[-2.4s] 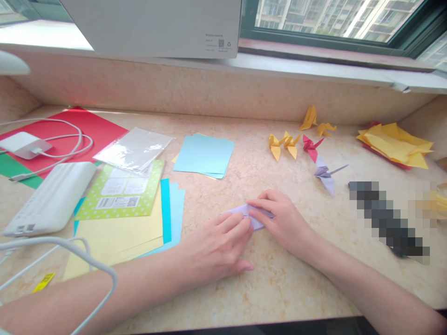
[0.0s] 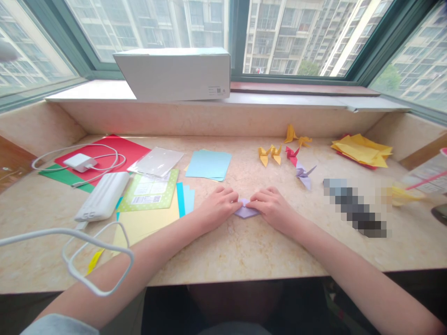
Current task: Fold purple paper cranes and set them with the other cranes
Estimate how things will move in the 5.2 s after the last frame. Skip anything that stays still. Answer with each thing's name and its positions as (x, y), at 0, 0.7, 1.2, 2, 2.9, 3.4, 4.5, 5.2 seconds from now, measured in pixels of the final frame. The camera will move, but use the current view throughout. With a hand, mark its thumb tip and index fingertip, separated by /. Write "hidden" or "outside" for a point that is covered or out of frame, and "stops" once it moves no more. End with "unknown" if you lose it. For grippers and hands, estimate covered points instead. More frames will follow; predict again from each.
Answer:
left hand: (238, 207)/(242, 207) (235, 210)/(243, 207) (231, 208)/(232, 209) (237, 213)/(246, 209) (241, 213)/(243, 217) (241, 214)/(241, 219) (241, 212)/(241, 216) (239, 210)/(237, 217)
right hand: (255, 204)/(246, 208) (262, 206)/(251, 209) (260, 209)/(251, 209) (262, 206)/(253, 205) (250, 214)/(250, 219) (247, 214)/(248, 218) (246, 212)/(251, 218) (246, 209)/(254, 217)

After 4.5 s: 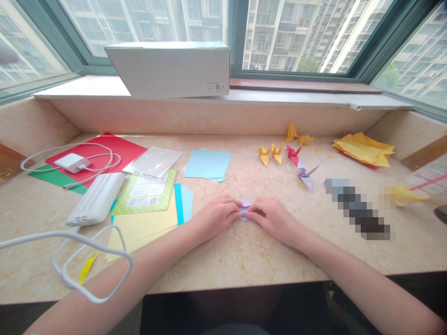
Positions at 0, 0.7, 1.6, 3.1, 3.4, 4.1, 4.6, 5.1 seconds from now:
left hand: (242, 214)/(242, 218) (239, 212)/(237, 219) (235, 216)/(238, 218) (238, 222)/(244, 216) (239, 222)/(244, 218) (240, 218)/(242, 215) (238, 210)/(245, 198) (238, 211)/(240, 214)
right hand: (247, 214)/(251, 220) (247, 211)/(255, 219) (255, 212)/(255, 212) (265, 214)/(249, 213) (250, 222)/(243, 220) (248, 219)/(244, 216) (251, 195)/(247, 199) (255, 209)/(245, 210)

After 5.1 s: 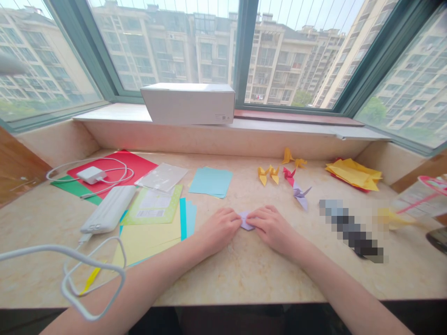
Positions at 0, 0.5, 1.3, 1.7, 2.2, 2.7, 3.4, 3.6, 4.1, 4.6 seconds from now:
left hand: (239, 227)/(240, 229) (242, 231)/(245, 230) (242, 231)/(248, 228) (243, 230)/(248, 227) (241, 232)/(250, 226) (242, 235)/(248, 227) (237, 228)/(242, 230) (237, 235)/(244, 231) (239, 235)/(247, 227) (243, 237)/(246, 226)
right hand: (255, 225)/(245, 226) (251, 228)/(248, 227) (251, 221)/(251, 225) (251, 220)/(251, 223) (250, 220)/(251, 222) (263, 226)/(254, 228) (263, 230)/(256, 231) (268, 232)/(256, 232) (252, 213)/(248, 208) (247, 215)/(247, 217)

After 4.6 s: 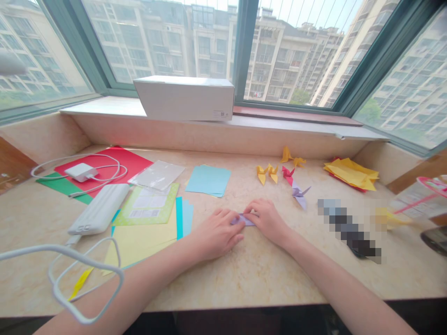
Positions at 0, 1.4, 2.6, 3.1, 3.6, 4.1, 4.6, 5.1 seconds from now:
purple origami paper: (244, 221) (249, 221) (246, 219) (243, 220) (246, 217) (243, 205) (243, 215) (240, 212)
left hand: (241, 238)/(244, 227) (235, 224)/(245, 221) (241, 227)/(244, 227) (238, 217)/(239, 220) (242, 219)/(242, 223) (244, 210)/(244, 208) (251, 222)/(251, 221) (251, 219)/(251, 219)
right hand: (245, 215)/(245, 217) (263, 220)/(250, 219) (251, 223)/(247, 225) (247, 217)/(244, 217) (248, 217)/(246, 219) (250, 211)/(249, 205) (250, 220)/(243, 217) (250, 222)/(239, 213)

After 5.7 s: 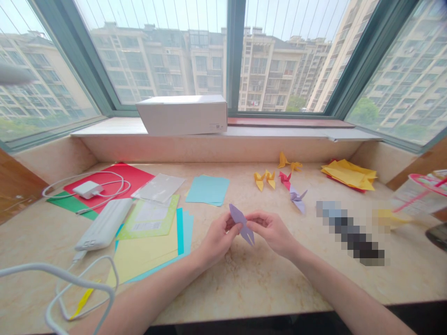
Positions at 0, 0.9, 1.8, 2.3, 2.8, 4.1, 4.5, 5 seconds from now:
left hand: (244, 224)/(245, 221) (247, 227)/(249, 227) (247, 226)/(251, 231) (249, 231)/(249, 233) (251, 235)/(254, 236) (249, 231)/(249, 238) (249, 233)/(252, 236) (247, 231)/(252, 244)
right hand: (246, 224)/(241, 220) (247, 222)/(243, 223) (249, 223)/(245, 207) (249, 225)/(245, 207) (250, 223)/(248, 202) (251, 224)/(250, 218) (247, 226)/(246, 226) (256, 234)/(244, 236)

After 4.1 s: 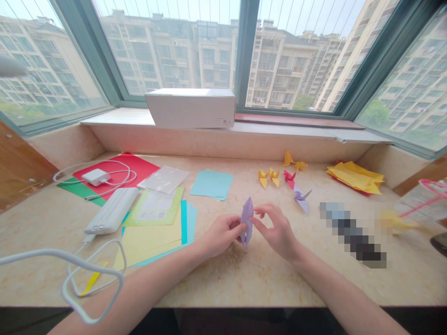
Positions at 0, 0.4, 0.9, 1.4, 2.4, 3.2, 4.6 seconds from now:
purple origami paper: (247, 221) (247, 222) (248, 223) (247, 226) (243, 217) (236, 212) (252, 199)
left hand: (252, 225)/(252, 232) (252, 227)/(254, 231) (251, 225)/(255, 238) (246, 223)/(252, 237) (248, 221)/(247, 223) (243, 215)/(241, 219) (257, 199)/(250, 206)
right hand: (254, 218)/(253, 213) (251, 220)/(249, 220) (259, 229)/(248, 230) (258, 236)/(246, 233) (247, 224)/(248, 224) (334, 224)/(347, 214) (257, 200)/(252, 199)

